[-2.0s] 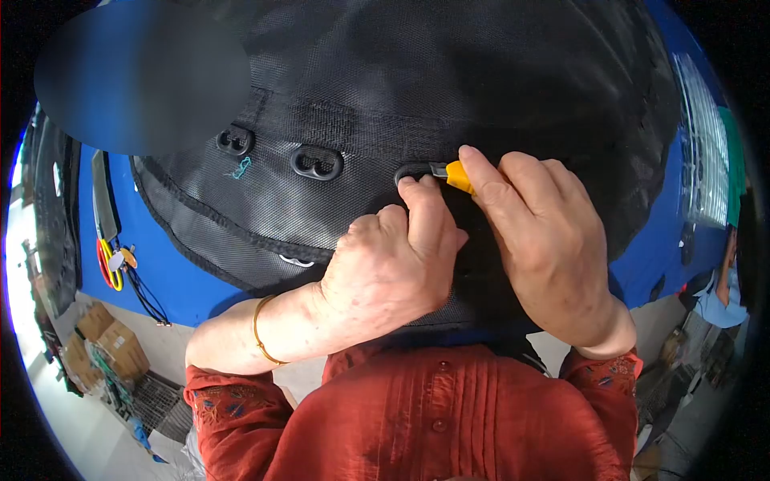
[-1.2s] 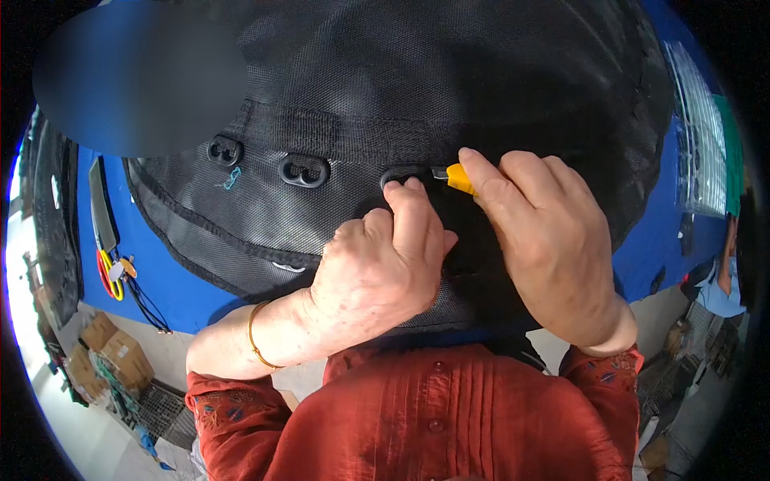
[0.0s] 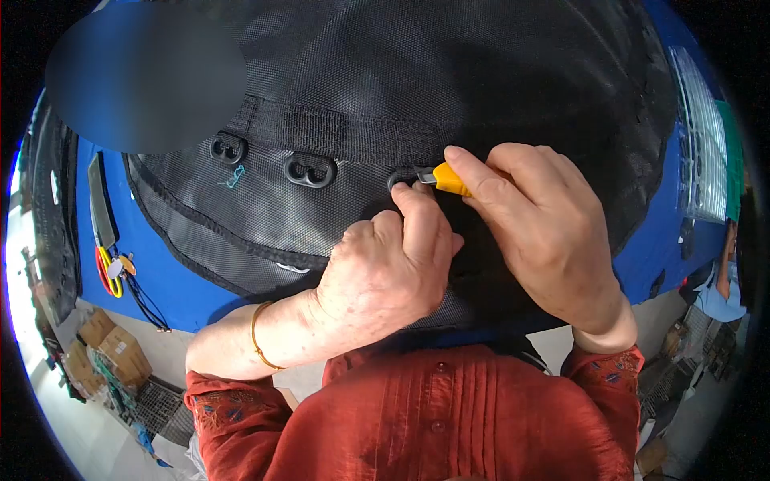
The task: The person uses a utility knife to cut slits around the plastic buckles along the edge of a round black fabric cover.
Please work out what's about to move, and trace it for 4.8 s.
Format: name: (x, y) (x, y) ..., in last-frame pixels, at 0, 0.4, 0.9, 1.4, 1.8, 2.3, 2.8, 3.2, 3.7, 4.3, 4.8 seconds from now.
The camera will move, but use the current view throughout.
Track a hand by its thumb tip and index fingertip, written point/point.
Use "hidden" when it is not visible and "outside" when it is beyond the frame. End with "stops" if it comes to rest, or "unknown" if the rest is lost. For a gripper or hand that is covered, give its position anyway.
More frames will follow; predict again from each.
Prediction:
yellow utility knife: (452, 180) (450, 178) (447, 173) (449, 175) (451, 175) (441, 177) (436, 176) stops
right hand: (484, 198)/(460, 157) (484, 192)/(456, 153) (476, 188)/(452, 147) (479, 193)/(451, 149) (482, 193)/(453, 150) (471, 195)/(444, 152) (468, 190)/(443, 150) (468, 194)/(445, 152) (469, 200)/(445, 155) (465, 190)/(436, 149) (470, 202)/(443, 156)

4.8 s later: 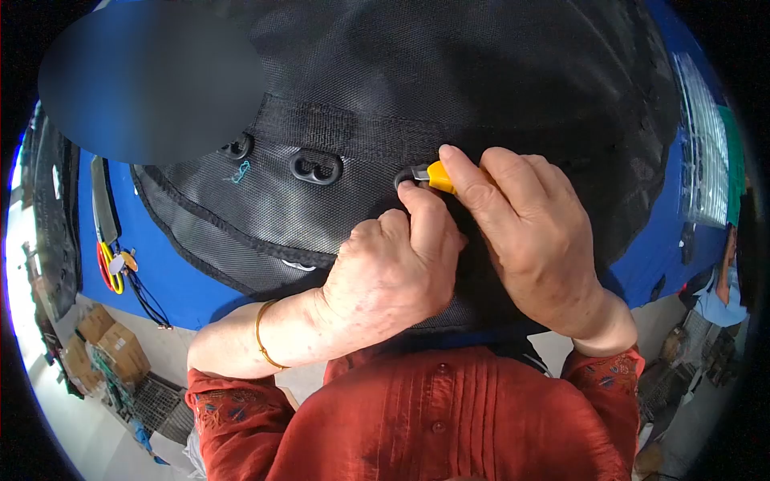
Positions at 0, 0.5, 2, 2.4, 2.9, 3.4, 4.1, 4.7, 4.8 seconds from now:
yellow utility knife: (443, 178) (454, 182) (497, 164) (473, 160) (461, 178) (459, 175) (464, 172) (457, 180) (455, 180)
right hand: (479, 203)/(453, 157) (483, 216)/(471, 157) (519, 185)/(502, 141) (496, 178)/(479, 133) (486, 193)/(464, 153) (478, 192)/(459, 147) (480, 189)/(466, 146) (480, 197)/(456, 153) (475, 198)/(458, 155)

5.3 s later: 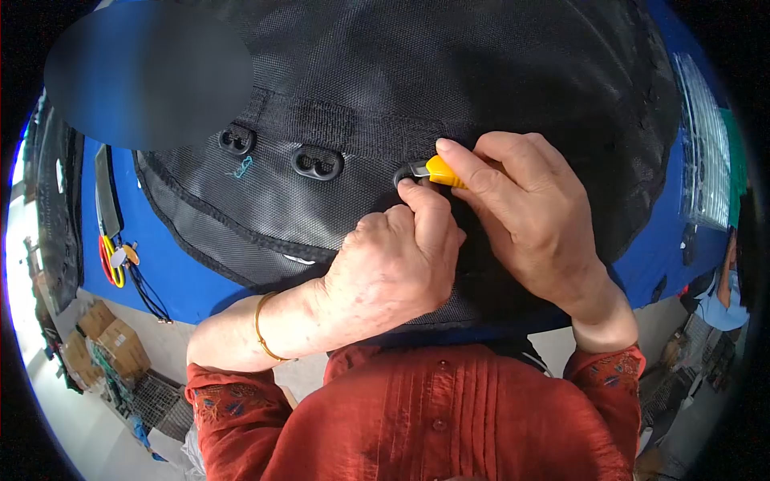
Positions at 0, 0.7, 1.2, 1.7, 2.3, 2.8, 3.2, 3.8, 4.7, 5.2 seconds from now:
yellow utility knife: (446, 173) (445, 174) (436, 174) (439, 175) (455, 179) (465, 181) (471, 179) (498, 111) (491, 103) (490, 99)
left hand: (441, 231)/(424, 187) (437, 232)/(423, 191) (423, 229)/(421, 201) (423, 228)/(421, 197) (438, 229)/(424, 183) (440, 231)/(422, 182) (436, 232)/(423, 182) (445, 228)/(416, 198) (421, 239)/(418, 197) (508, 445)/(453, 462)
right hand: (472, 188)/(449, 147) (473, 189)/(453, 150) (467, 190)/(444, 147) (476, 199)/(450, 152) (482, 208)/(472, 154) (492, 208)/(482, 157) (498, 200)/(486, 156) (500, 130)/(504, 92) (489, 119)/(501, 89) (486, 112)/(494, 83)

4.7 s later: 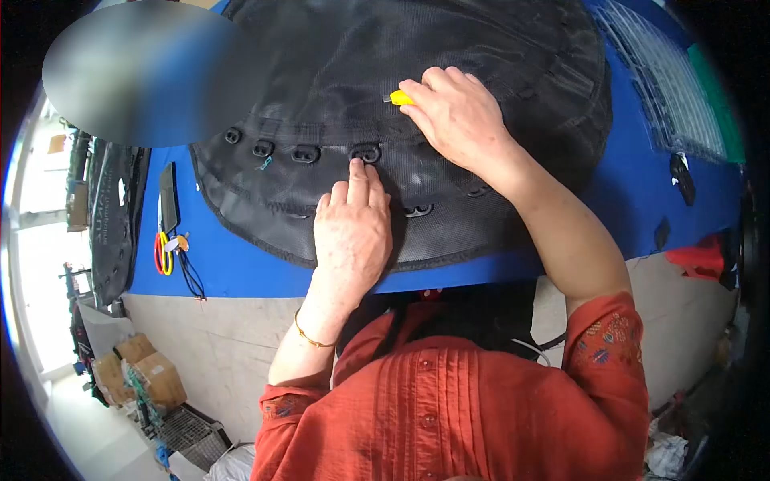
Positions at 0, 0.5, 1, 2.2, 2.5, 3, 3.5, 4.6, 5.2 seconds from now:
yellow utility knife: (404, 97) (406, 96) (410, 95) (411, 96) (411, 96) (414, 98) (395, 137) (395, 150) (392, 147)
left hand: (380, 199)/(368, 166) (449, 342)/(382, 348) (367, 444)/(340, 466) (361, 163)/(357, 151) (332, 136)/(318, 127) (369, 168)/(366, 152) (381, 187)/(374, 155) (377, 196)/(374, 160) (378, 195)/(373, 159)
right hand: (408, 108)/(407, 87) (406, 106)/(405, 85) (409, 104)/(406, 83) (410, 103)/(407, 84) (408, 105)/(406, 85) (412, 106)/(410, 86) (404, 149)/(391, 117) (407, 163)/(391, 131) (405, 158)/(392, 131)

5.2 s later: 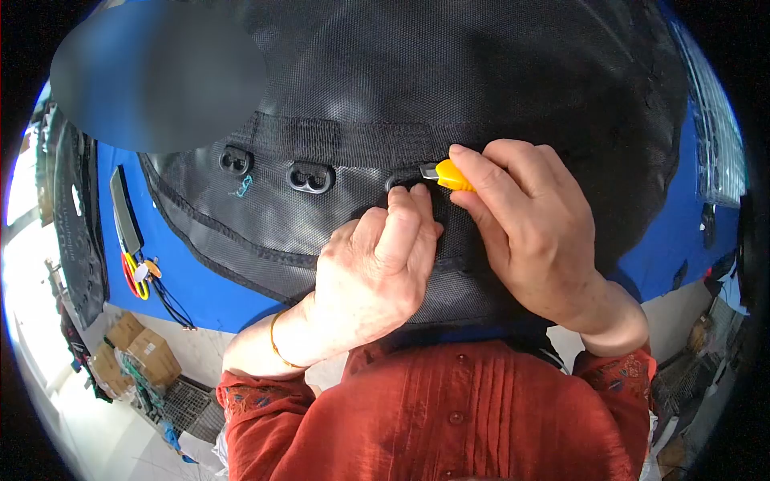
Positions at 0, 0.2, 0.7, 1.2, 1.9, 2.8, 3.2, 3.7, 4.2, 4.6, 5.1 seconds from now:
yellow utility knife: (456, 177) (464, 181) (470, 184) (463, 183) (451, 183) (460, 173) (458, 178) (476, 188) (465, 188) (460, 195) (449, 189)
left hand: (418, 231)/(421, 188) (420, 230)/(423, 187) (417, 231)/(422, 190) (418, 233)/(421, 189) (418, 235)/(415, 192) (420, 236)/(415, 191) (421, 233)/(416, 189) (417, 234)/(413, 192) (421, 233)/(411, 192) (422, 232)/(409, 196) (424, 236)/(407, 208)
right hand: (470, 195)/(460, 154) (477, 196)/(463, 155) (492, 202)/(469, 155) (483, 200)/(460, 154) (475, 207)/(453, 158) (468, 191)/(472, 165) (469, 198)/(470, 168) (493, 201)/(475, 152) (482, 210)/(470, 162) (478, 218)/(463, 172) (467, 213)/(448, 165)

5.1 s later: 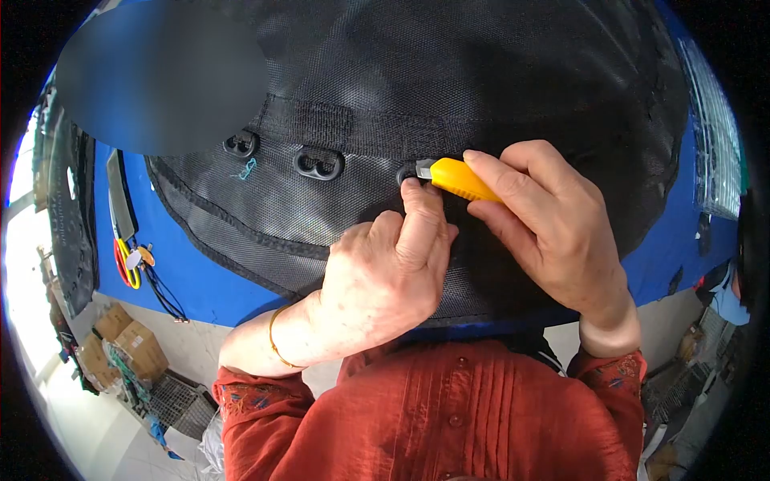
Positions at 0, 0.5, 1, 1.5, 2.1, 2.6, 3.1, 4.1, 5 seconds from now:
yellow utility knife: (468, 182) (465, 178) (465, 180) (455, 176) (450, 179) (457, 184) (465, 188) (482, 189) (479, 186)
right hand: (483, 207)/(471, 158) (479, 203)/(467, 154) (480, 210)/(477, 159) (472, 201)/(458, 151) (472, 205)/(461, 156) (479, 213)/(468, 161) (489, 216)/(477, 163) (498, 213)/(491, 168) (491, 207)/(480, 160)

